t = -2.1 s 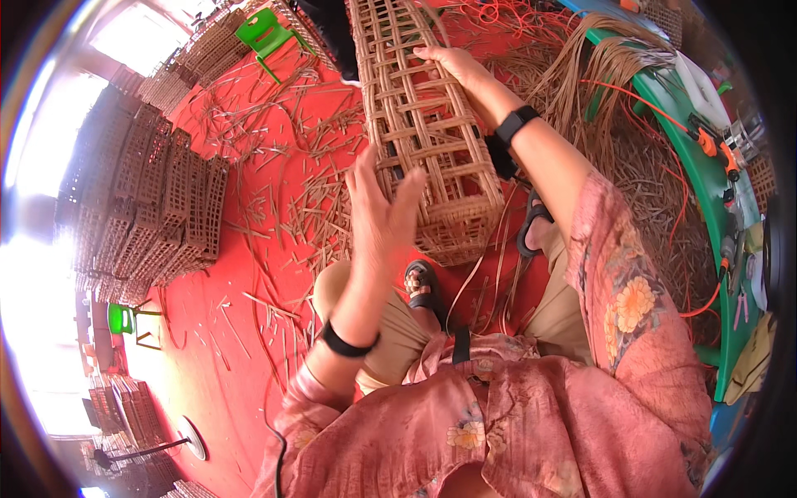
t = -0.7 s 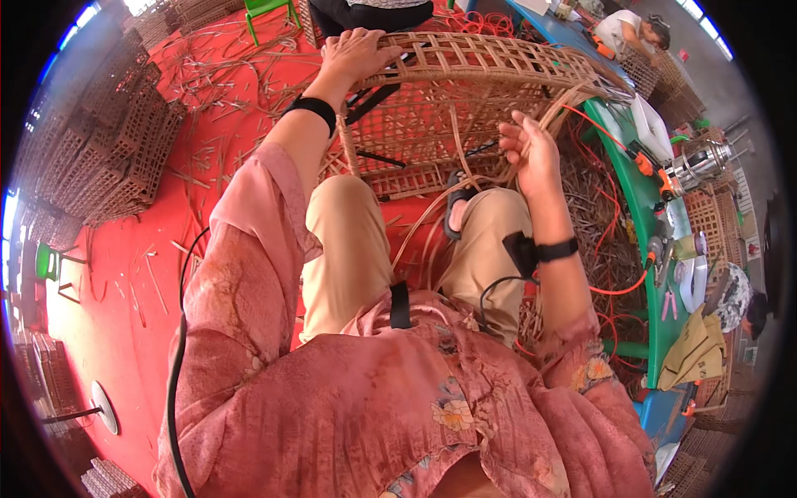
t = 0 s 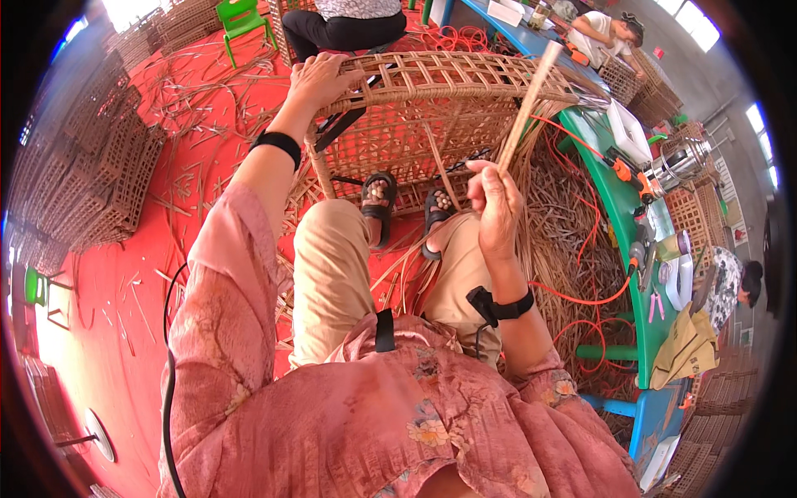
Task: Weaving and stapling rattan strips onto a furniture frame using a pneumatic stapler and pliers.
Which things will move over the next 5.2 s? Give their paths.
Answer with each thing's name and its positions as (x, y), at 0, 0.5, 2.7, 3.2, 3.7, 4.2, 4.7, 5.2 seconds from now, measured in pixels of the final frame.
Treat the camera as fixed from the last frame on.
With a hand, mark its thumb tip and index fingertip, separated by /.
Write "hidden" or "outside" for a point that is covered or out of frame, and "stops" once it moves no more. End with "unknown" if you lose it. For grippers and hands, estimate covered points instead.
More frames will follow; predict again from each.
long rattan strip: (517, 134) (574, 139) (573, 100) (619, 307) (485, 279) (395, 252) (504, 256) (532, 326)
left hand: (363, 76)/(344, 55) (352, 67)/(340, 58) (399, 105)/(415, 110) (409, 194)/(411, 199) (320, 277)/(332, 277) (397, 255)/(408, 226) (489, 211)/(485, 194) (419, 317)/(425, 311)
right hand: (490, 170)/(472, 166) (559, 151)/(530, 134) unknown

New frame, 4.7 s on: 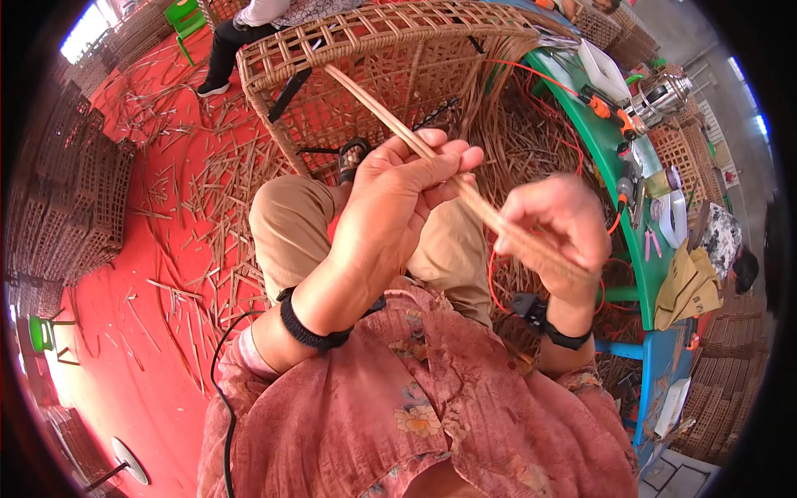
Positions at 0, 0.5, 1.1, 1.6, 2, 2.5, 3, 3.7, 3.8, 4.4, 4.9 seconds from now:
long rattan strip: (467, 193) (517, 269) (443, 92) (335, 203) (412, 147) (511, 144) (581, 96) (247, 125) (254, 120) (519, 133) (417, 110)
left hand: (446, 149)/(440, 132) (404, 275)/(410, 268) (390, 161)/(383, 138) (356, 62)/(359, 74) (415, 138)/(423, 187) (406, 278)/(388, 288) (399, 288)/(385, 282) (196, 95)/(217, 85) (230, 97)/(249, 89) (283, 31)/(281, 32) (351, 30)/(350, 29)
right hand: (497, 250)/(527, 174) (694, 292)/(658, 272) (395, 160)/(397, 178) (376, 291)/(388, 285) (456, 102)/(414, 85) (607, 21)/(609, 17) unknown

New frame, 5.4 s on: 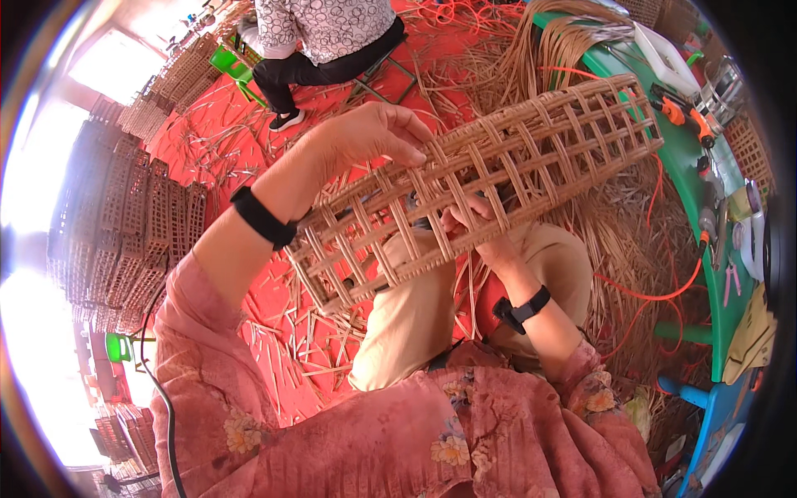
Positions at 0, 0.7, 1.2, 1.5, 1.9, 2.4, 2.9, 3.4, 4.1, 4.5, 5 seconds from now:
woven rattan basket frame: (479, 184) (482, 225) (477, 221) (478, 218) (475, 218) (474, 215) (475, 214) (471, 222) (477, 220) (482, 236) (466, 221)
long rattan strip: (470, 268) (467, 314) hidden hidden hidden hidden hidden hidden (463, 218) (453, 165) (440, 199)
left hand: (420, 162)/(430, 144) (427, 194)/(436, 192) (434, 203)/(436, 197) (425, 201)/(437, 193) (422, 193)/(433, 191) (424, 189)/(431, 185) (425, 191)/(434, 187) (437, 192)/(450, 190) (439, 202)/(450, 202) (427, 157)/(427, 165) (427, 192)/(419, 186)
right hand: (454, 208)/(441, 200) (463, 236)/(446, 233) (463, 231)/(453, 219) (522, 226)/(467, 212) (484, 228)/(460, 216) (486, 227)/(459, 214) (461, 248)/(454, 227) (460, 238)/(451, 222) (465, 234)/(452, 219) (481, 229)/(463, 215) (462, 231)/(454, 219)

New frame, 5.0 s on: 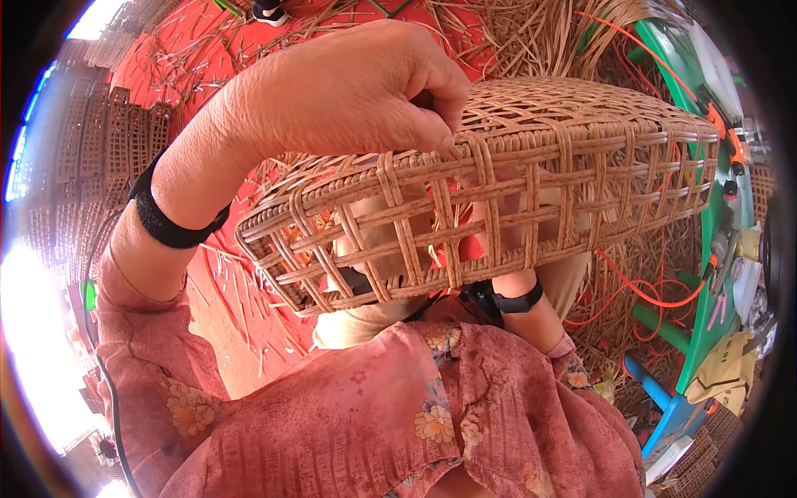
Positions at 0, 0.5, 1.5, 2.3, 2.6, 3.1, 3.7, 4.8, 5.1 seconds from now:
woven rattan basket frame: (486, 187) (488, 193) (511, 215) (483, 153) (432, 27) (417, 16) (413, 16) (428, 18) (427, 19)
long rattan strip: (448, 143) (463, 144) (461, 280) (458, 260) (467, 80) (481, 129) (443, 105) (446, 116) (476, 76)
left hand: (440, 141)/(427, 129) (448, 154)/(429, 137) (464, 167)/(468, 152) (427, 253)/(434, 179) (374, 57)/outside (344, 39)/outside (345, 43)/outside (346, 53)/outside unknown
right hand: (467, 183)/(458, 165) (465, 205)/(461, 187) (525, 178)/(456, 160) (434, 126)/(425, 104) (488, 104)/(493, 122) (543, 313)/(548, 313) (425, 6)/(410, 22) (429, 20)/(412, 24) (496, 103)/(489, 99)

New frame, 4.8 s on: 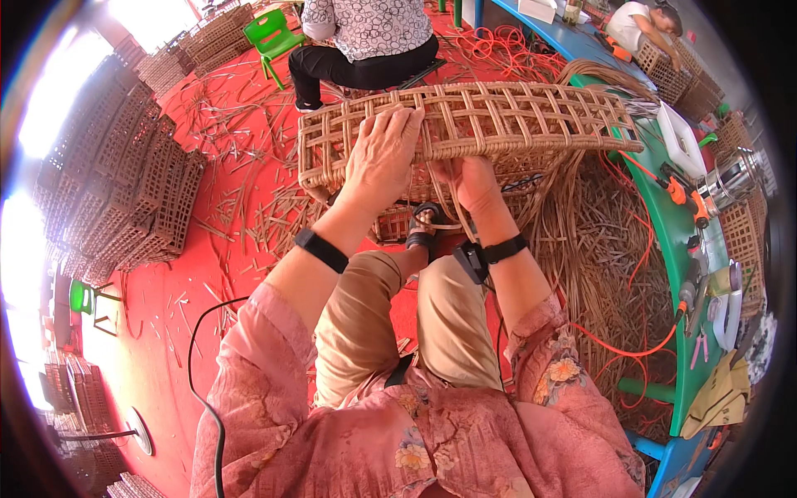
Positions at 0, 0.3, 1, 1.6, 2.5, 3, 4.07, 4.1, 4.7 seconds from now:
woven rattan basket frame: (458, 143) (458, 144) (458, 147) (478, 172) (485, 172) (489, 168) (475, 177) (470, 177) (470, 168)
long rattan strip: (461, 214) (481, 186) (476, 236) (486, 243) stops
right hand: (455, 142)/(443, 143) (494, 208)/(489, 205) (518, 305)/(521, 298) (563, 177)/(565, 165) (568, 180)/(563, 163) (567, 181)/(569, 170) (615, 178)/(617, 168) (610, 181)/(617, 169) (612, 186)/(622, 174)

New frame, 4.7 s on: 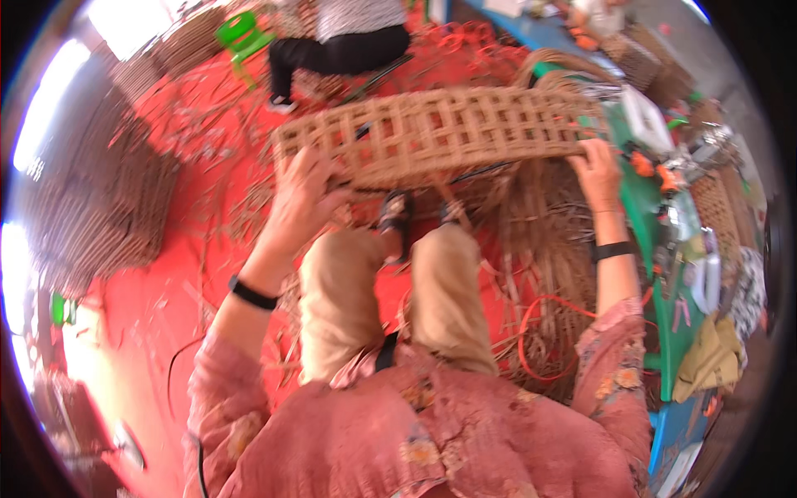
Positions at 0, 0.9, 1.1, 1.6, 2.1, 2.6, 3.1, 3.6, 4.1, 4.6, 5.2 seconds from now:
woven rattan basket frame: (436, 143) (432, 144) (432, 140) (435, 137) (441, 138) (416, 141) (418, 137) (441, 124) (436, 136) (445, 135) (448, 136)
left hand: (347, 198)/(339, 176) (325, 165)/(311, 139) (325, 163)/(311, 144) (324, 159)/(311, 144) (320, 164)/(312, 149) (375, 175)/(373, 144) (387, 165)/(388, 139) (380, 174)/(379, 151) (448, 161)/(460, 134) (448, 153)/(461, 138) (519, 150)/(535, 127)
right hand: (574, 157)/(582, 145) (548, 134)/(549, 125) (547, 128)/(553, 122) (465, 157)/(465, 135) (465, 162)/(465, 141) (445, 165)/(434, 136) (425, 156)/(422, 135) (441, 159)/(445, 133) (495, 152)/(493, 131) (490, 152)/(492, 131) (550, 148)/(545, 129)

